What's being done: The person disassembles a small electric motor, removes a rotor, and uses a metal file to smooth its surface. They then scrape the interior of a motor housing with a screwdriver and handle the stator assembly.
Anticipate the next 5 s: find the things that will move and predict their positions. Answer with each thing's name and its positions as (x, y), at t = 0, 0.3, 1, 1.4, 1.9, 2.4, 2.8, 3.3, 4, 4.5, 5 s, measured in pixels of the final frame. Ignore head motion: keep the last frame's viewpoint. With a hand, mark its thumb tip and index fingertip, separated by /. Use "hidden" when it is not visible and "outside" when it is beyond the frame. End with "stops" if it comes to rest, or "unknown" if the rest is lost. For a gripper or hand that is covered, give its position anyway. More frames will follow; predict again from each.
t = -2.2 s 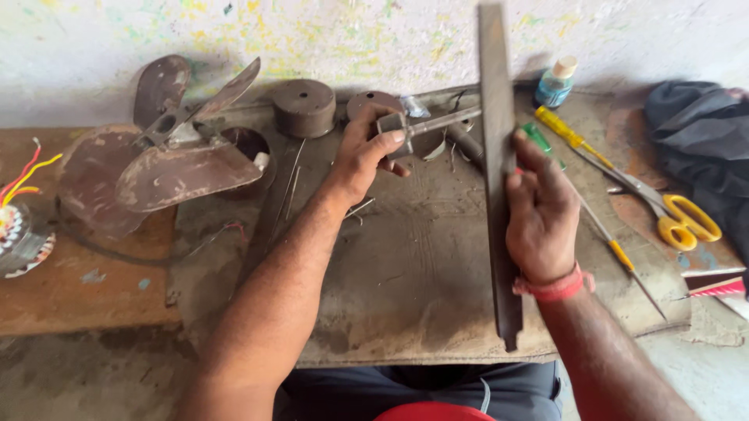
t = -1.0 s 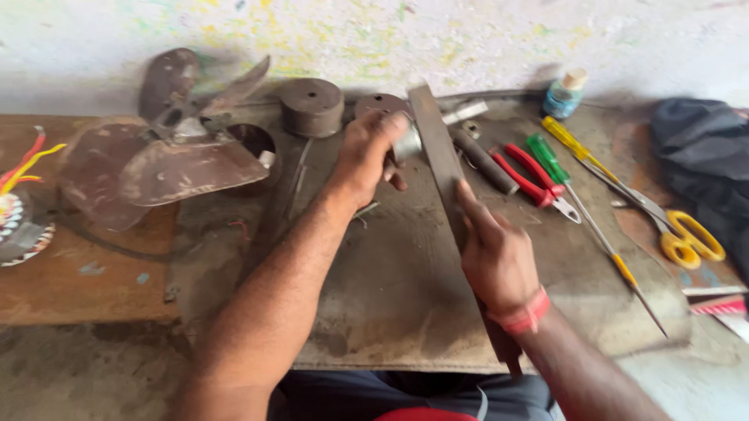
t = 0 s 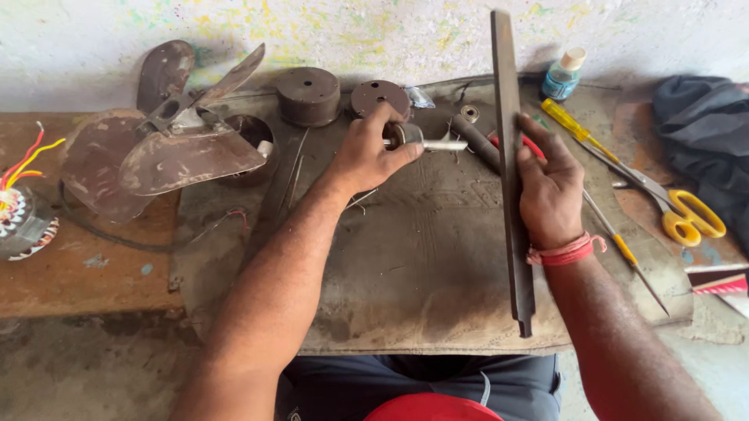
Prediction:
long flat metal file: (511, 173) (522, 203) (485, 229) (494, 235) (487, 230) (430, 185) (404, 162) (402, 152) (423, 176) stops
metal rotor with shaft: (406, 140) (396, 147) (392, 157) (380, 159) (356, 124) (348, 127) stops
left hand: (417, 148)/(399, 125) (407, 146)/(389, 134) (402, 188)/(388, 140) (389, 174)/(376, 144) (372, 134)/(353, 111) (368, 144)/(342, 104) (367, 144)/(341, 104) (367, 145)/(338, 101) (355, 126)/(337, 108) (346, 117)/(338, 109) (367, 137)/(337, 107)
right hand: (511, 153)/(511, 123) (505, 168)/(508, 123) (478, 260)/(482, 207) (482, 254)/(489, 209) (478, 245)/(481, 204) (436, 207)/(429, 174) (410, 186)/(406, 152) (406, 171)/(401, 141) (424, 189)/(416, 159) (432, 191)/(422, 162) (428, 186)/(419, 157)

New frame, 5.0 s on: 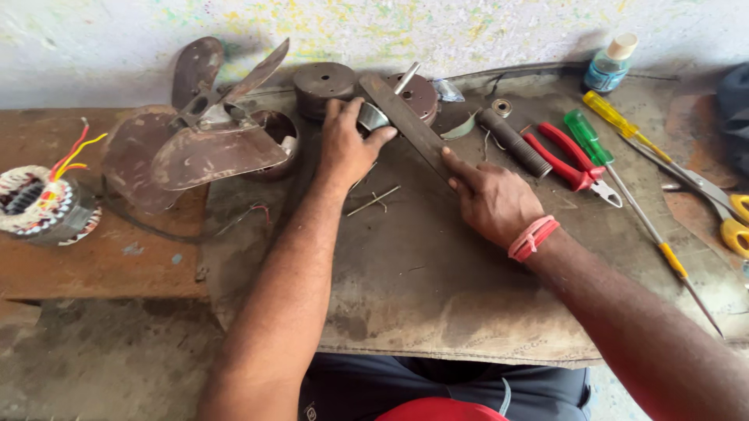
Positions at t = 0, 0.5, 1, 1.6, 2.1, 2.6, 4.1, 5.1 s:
long flat metal file: (446, 170) (429, 149) (429, 153) (435, 159) (448, 171) (448, 173) (437, 159) (419, 141)
left hand: (392, 131)/(361, 100) (378, 115)/(365, 94) (372, 112)/(364, 96) (383, 120)/(356, 96) (378, 120)/(363, 98) (372, 115)/(360, 101) (377, 119)/(364, 100) (380, 125)/(352, 92)
right hand: (455, 183)/(446, 152) (441, 165)/(430, 136) (442, 168)/(430, 138) (444, 169)/(432, 140) (460, 188)/(447, 157) (461, 186)/(448, 156) (447, 172)/(436, 143) (428, 153)/(418, 124)

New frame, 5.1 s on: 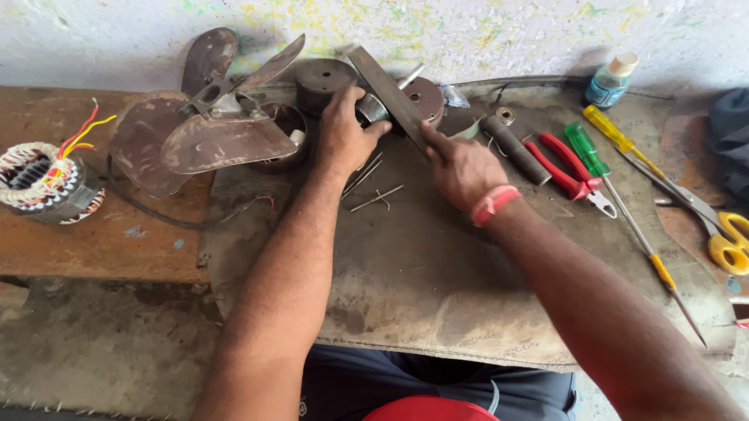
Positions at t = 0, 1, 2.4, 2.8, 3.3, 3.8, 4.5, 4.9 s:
long flat metal file: (424, 140) (438, 135) (454, 165) (425, 140) (426, 143) (430, 153) (453, 170) (455, 147)
metal rotor with shaft: (373, 109) (385, 108) (375, 114) (379, 115) (383, 120) (376, 115) (380, 117) (382, 117)
left hand: (386, 124)/(361, 90) (396, 124)/(365, 86) (394, 130)/(368, 97) (389, 125)/(373, 95) (383, 113)/(372, 101) (390, 128)/(368, 99) (373, 106)/(369, 102) (372, 98)/(371, 99)
right hand: (432, 153)/(424, 125) (441, 164)/(439, 118) (471, 179)/(466, 152) (439, 164)/(435, 124) (436, 166)/(436, 131) (441, 175)/(439, 140) (462, 189)/(455, 157) (470, 153)/(468, 125)

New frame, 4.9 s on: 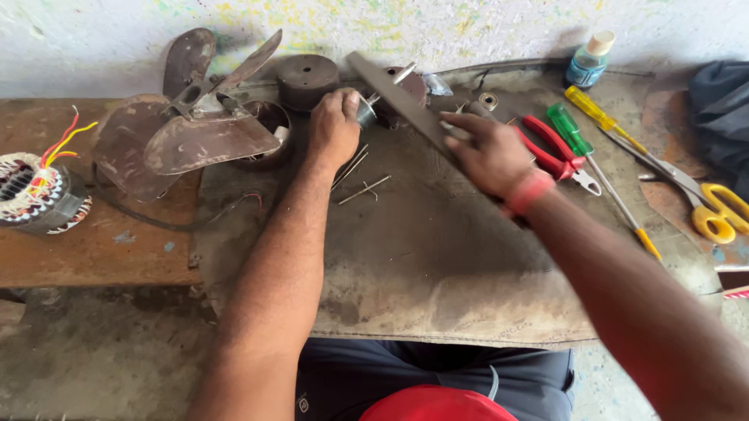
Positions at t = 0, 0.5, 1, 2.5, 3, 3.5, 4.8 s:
long flat metal file: (435, 138) (599, 163) (587, 150) stops
metal rotor with shaft: (362, 111) (360, 114) (357, 107) (406, 126) (419, 101) (418, 90) (431, 89)
small piece of green sandpaper: (444, 117) (444, 117) (444, 117) (425, 121) (430, 121) hidden (432, 119)
left hand: (350, 93)/(350, 94) (361, 96)/(351, 92) (377, 123)/(352, 88) (408, 140)/(420, 94) (422, 110)/(424, 51) (436, 92)/(418, 90) (435, 108)/(438, 65)
right hand: (449, 141)/(446, 114) (602, 169)/(620, 151) (474, 128)/(474, 108) (425, 135)/(426, 129) (429, 118)/(430, 137) (425, 119)/(427, 121) (438, 124)/(436, 139)

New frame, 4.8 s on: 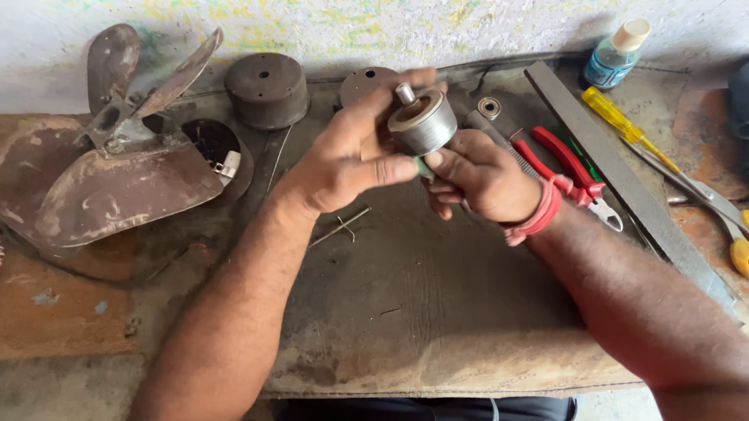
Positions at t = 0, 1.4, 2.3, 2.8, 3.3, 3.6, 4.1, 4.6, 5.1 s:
metal rotor with shaft: (423, 124) (417, 124) (420, 136) (421, 137) (363, 105) (372, 106) (391, 119) (403, 133) (399, 139)
small piece of green sandpaper: (424, 167) hidden (426, 178) (425, 178) (471, 95) (441, 126) (422, 157) (424, 179) (421, 188)
left hand: (425, 169)/(432, 98) (444, 142)/(401, 123) (427, 173)/(426, 106) (408, 178)/(429, 95) (376, 84)/(360, 102) (383, 88)/(359, 102) (407, 113)/(374, 105) (423, 134)/(406, 112) (395, 170)/(414, 108)
right hand: (433, 161)/(431, 177) (428, 160)/(429, 145) (427, 172)/(430, 176) (427, 166)/(426, 184) (461, 107)/(451, 89) (453, 137)/(453, 101) (423, 157)/(421, 134) (426, 163)/(416, 184) (419, 173)/(419, 181)

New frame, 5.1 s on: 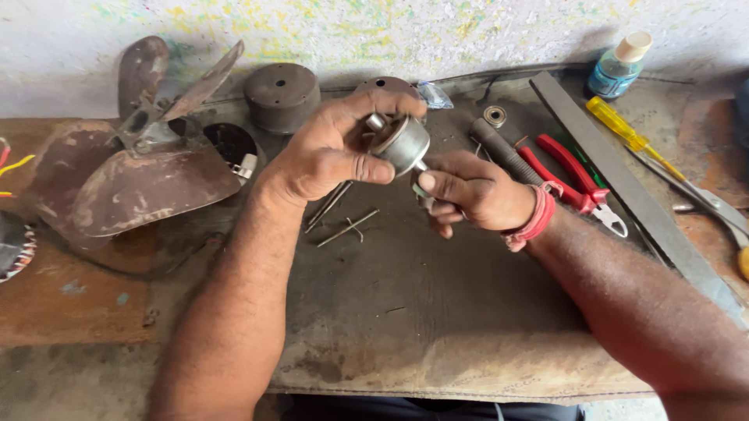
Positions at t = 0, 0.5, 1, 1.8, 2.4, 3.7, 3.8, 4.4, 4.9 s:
metal rotor with shaft: (400, 144) (417, 124) (404, 125) (398, 133) (338, 170) (343, 200) stops
small piece of green sandpaper: (423, 192) (438, 177) (424, 174) (427, 153) (472, 132) (523, 94) (514, 106) (423, 138) (422, 140)
shallow brown motor end cover: (386, 98) (386, 98) (386, 98) (386, 98) (386, 98) (451, 136) (456, 138) (437, 138) (428, 144)
left hand: (396, 173)/(415, 114) (403, 165)/(417, 84) (418, 160)/(417, 102) (411, 120)/(393, 132) (353, 154)/(308, 150) (444, 95)/(411, 121) (448, 85)/(425, 101) (434, 85)/(443, 101) (441, 91)/(444, 105)
right hand: (421, 177)/(421, 185) (433, 161)/(440, 183) (425, 164)/(427, 181) (424, 153)/(428, 147) (482, 133)/(458, 126) (499, 97)/(497, 96) (488, 110)/(487, 103) (430, 165)/(433, 164) (420, 174)/(424, 168)

